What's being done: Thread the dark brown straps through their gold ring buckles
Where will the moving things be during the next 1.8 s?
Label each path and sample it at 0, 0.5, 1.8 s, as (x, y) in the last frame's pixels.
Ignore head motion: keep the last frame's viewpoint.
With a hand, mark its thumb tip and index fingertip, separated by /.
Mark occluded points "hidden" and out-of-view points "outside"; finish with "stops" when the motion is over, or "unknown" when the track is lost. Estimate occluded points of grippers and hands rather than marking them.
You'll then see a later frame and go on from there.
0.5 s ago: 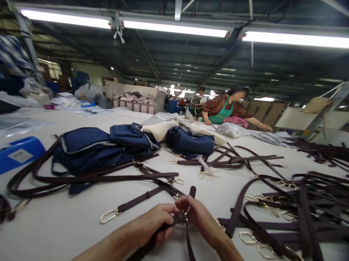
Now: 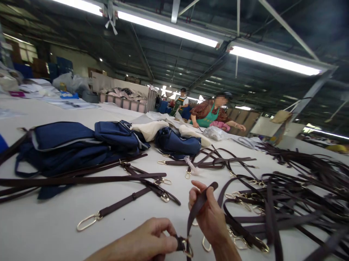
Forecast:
dark brown strap with gold buckle: (191, 218) (195, 236) (176, 211)
left hand: (176, 247)/(179, 245) outside (164, 218)/(164, 221)
right hand: (208, 186)/(192, 183) (201, 186)/(187, 185) unknown

